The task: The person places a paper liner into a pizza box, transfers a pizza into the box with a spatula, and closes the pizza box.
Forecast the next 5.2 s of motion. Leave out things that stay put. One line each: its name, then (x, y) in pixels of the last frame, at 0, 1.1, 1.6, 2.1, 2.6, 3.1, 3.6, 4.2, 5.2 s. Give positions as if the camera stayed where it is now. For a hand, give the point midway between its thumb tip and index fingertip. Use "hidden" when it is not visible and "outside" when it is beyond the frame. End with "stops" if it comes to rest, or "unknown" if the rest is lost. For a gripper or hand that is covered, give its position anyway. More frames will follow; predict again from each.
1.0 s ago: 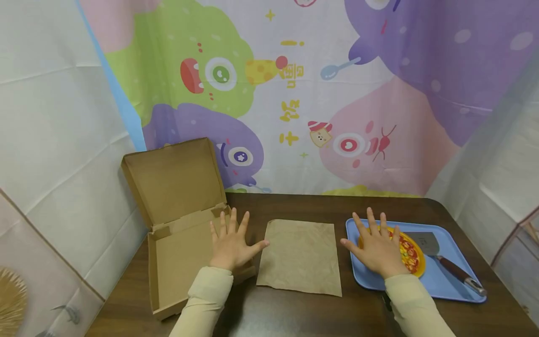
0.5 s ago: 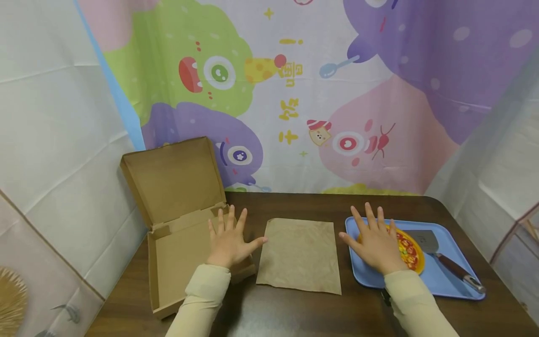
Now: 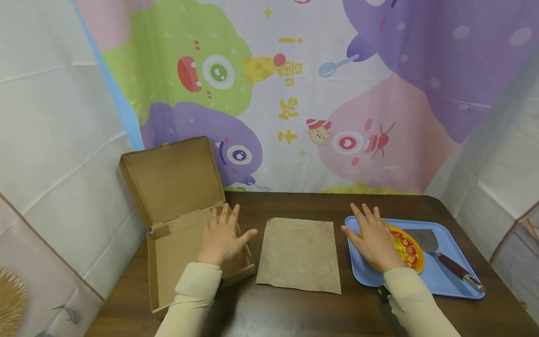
left hand: (246, 214) (187, 219) (168, 232) (157, 246) (155, 254) stops
right hand: (340, 213) (327, 221) (325, 228) (324, 234) (326, 234) (326, 239) (327, 242) (327, 245) (330, 250)

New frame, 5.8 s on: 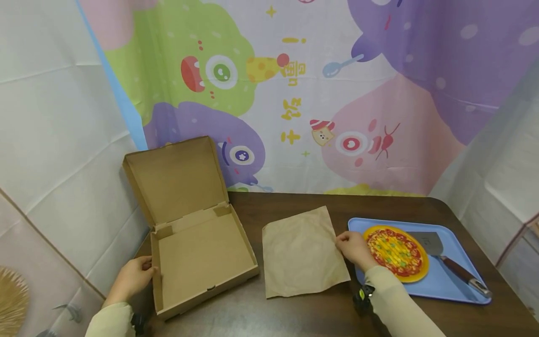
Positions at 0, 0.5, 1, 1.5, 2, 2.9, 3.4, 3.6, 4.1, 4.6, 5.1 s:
brown paper liner: (302, 254) (302, 244) (297, 229) (276, 224) (255, 230) (225, 240) (216, 244) (215, 246) (205, 252) (200, 255) (200, 258)
right hand: (331, 239) (330, 229) (326, 216) (307, 210) (286, 211) (257, 218) (246, 224) (243, 225) (236, 229) (235, 235) (236, 237)

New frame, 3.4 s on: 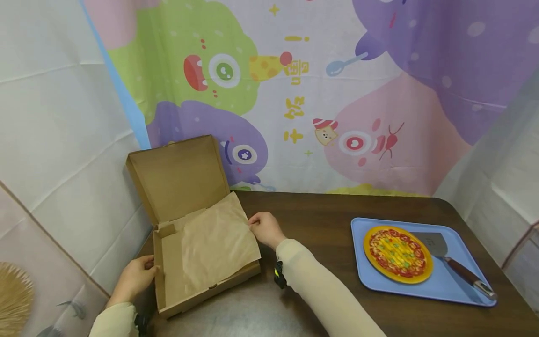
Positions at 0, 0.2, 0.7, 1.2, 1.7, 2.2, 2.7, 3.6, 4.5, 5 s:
brown paper liner: (218, 242) (217, 245) (207, 250) (202, 254) stops
right hand: (248, 223) (245, 224) (238, 228) (237, 234) (238, 236) (238, 246) (237, 246) (239, 230) (323, 216) (399, 220)

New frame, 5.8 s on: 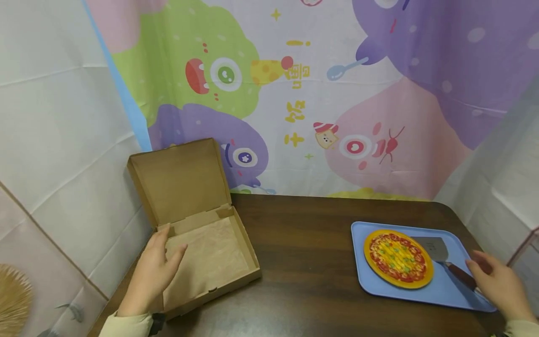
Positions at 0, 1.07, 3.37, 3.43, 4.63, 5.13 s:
left hand: (181, 231) (306, 249) (354, 268) stops
right hand: (459, 250) (471, 263) unknown

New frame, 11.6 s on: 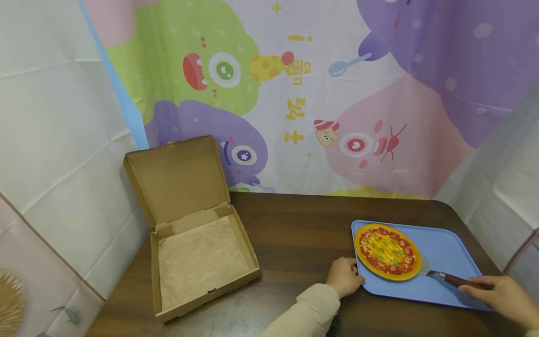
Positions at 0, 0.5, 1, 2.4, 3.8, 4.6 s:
metal spatula with wooden handle: (439, 274) (434, 272) (427, 269) (423, 269) stops
right hand: (451, 278) (445, 277) (436, 272) (430, 272) stops

